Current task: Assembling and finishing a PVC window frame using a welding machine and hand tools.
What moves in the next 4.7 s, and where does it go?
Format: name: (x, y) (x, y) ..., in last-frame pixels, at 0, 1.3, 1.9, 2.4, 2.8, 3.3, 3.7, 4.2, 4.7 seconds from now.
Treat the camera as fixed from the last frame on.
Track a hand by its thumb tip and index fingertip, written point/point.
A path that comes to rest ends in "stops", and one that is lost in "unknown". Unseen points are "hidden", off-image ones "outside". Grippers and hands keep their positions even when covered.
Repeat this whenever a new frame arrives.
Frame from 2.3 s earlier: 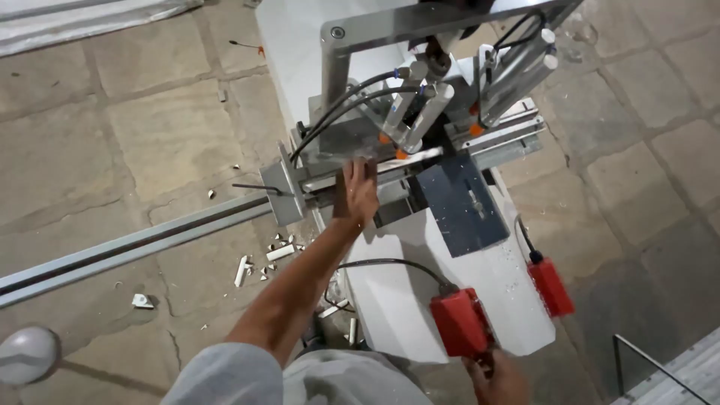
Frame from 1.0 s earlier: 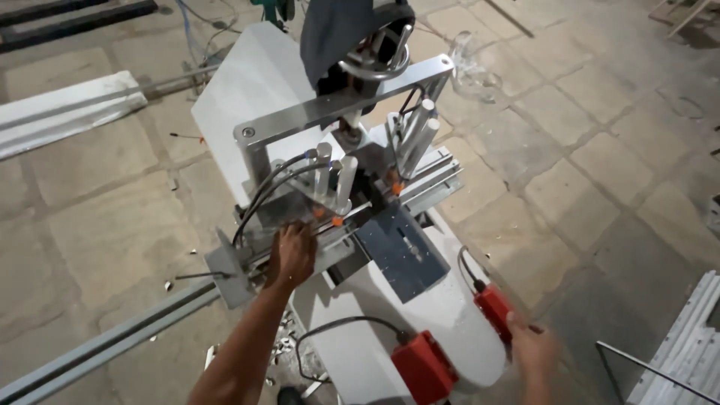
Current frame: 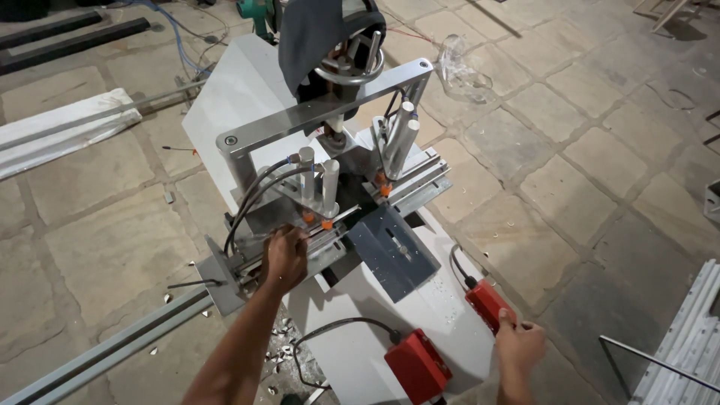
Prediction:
short white PVC glazing bead: (313, 231) (307, 238) (307, 241) (307, 241) (308, 239) (302, 237) (303, 234) (314, 228) (325, 221)
right hand: (503, 310)/(522, 328) (494, 342)/(514, 346) outside/(447, 403) outside/(446, 402) outside (333, 233)/(327, 209) (325, 229)/(329, 205) (341, 211)/(336, 205) (342, 202)/(339, 201)

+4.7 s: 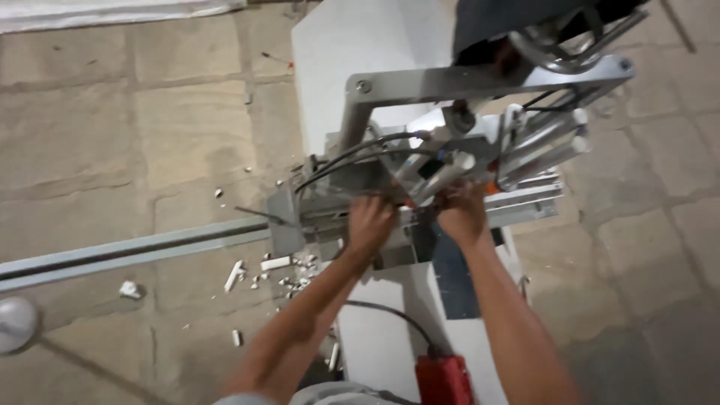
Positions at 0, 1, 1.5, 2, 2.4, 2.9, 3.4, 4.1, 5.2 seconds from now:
short white PVC glazing bead: (412, 206) outside outside outside outside outside outside outside outside
right hand: (441, 195)/(438, 192) outside outside outside outside outside outside outside outside

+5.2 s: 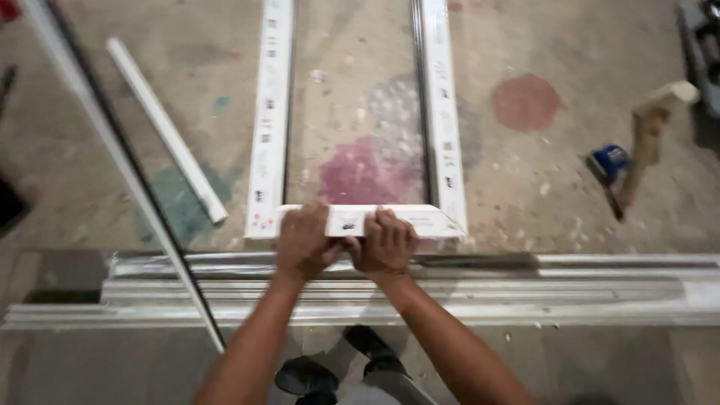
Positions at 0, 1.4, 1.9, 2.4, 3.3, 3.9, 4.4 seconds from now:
longer white PVC glazing bead: (167, 129) (175, 140) outside outside hidden outside outside
right hand: (349, 236)/(369, 216) (221, 178)/(233, 175) unknown

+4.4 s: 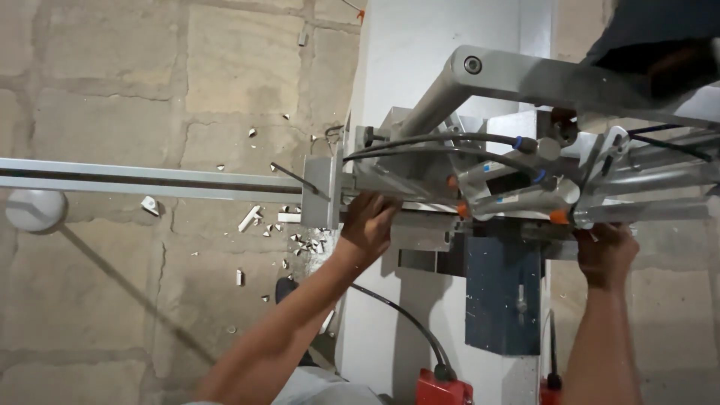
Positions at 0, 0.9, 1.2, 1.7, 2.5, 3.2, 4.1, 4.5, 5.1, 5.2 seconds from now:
longer white PVC glazing bead: (478, 214) (482, 217) (483, 214) (486, 214) (461, 230) (469, 227) (463, 232) stops
left hand: (385, 222)/(399, 202) (395, 212)/(402, 198) (395, 211)/(403, 199) (394, 226)/(402, 205) (406, 230)/(406, 225) (393, 237)/(396, 220) (403, 234)/(402, 223) (407, 229)/(406, 227) stops
right hand: (577, 229)/(588, 219) (580, 228)/(587, 220) (579, 229)/(587, 218) (579, 233)/(604, 215) outside outside outside outside outside outside

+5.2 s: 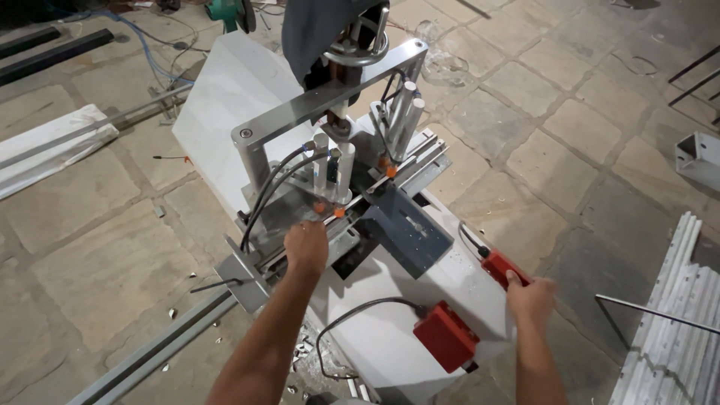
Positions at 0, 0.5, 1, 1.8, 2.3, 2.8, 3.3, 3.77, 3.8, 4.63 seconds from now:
longer white PVC glazing bead: (347, 209) (340, 217) (335, 220) (333, 221) (325, 228) (314, 229) (317, 225) (316, 222) (318, 221) (334, 213)
left hand: (315, 234)/(316, 233) (317, 236)/(317, 235) (321, 231)/(321, 232) (319, 237)/(318, 238) (316, 252)/(311, 241) (311, 251)/(308, 247) (310, 237)/(305, 234) (308, 237)/(305, 227) (308, 237)/(306, 226) (327, 231)/(324, 220)
right hand: (509, 272)/(534, 283) (474, 347)/(480, 341) (480, 355)/(471, 379) (471, 368)/(472, 371) (368, 221)/(371, 197) (345, 212)/(342, 195) (344, 204)/(346, 191) (344, 210)/(336, 191) (345, 209)/(336, 187) (361, 192)/(354, 191)

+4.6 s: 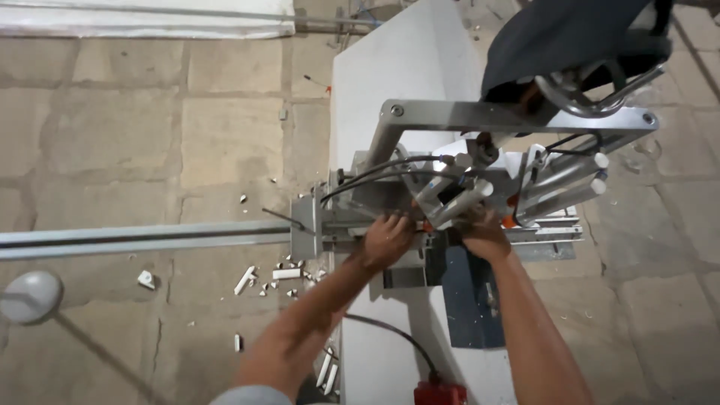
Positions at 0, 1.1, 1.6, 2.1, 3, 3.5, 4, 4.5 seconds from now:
longer white PVC glazing bead: (422, 227) outside outside outside outside outside outside outside
right hand: (461, 225)/(455, 219) outside outside outside outside outside outside outside

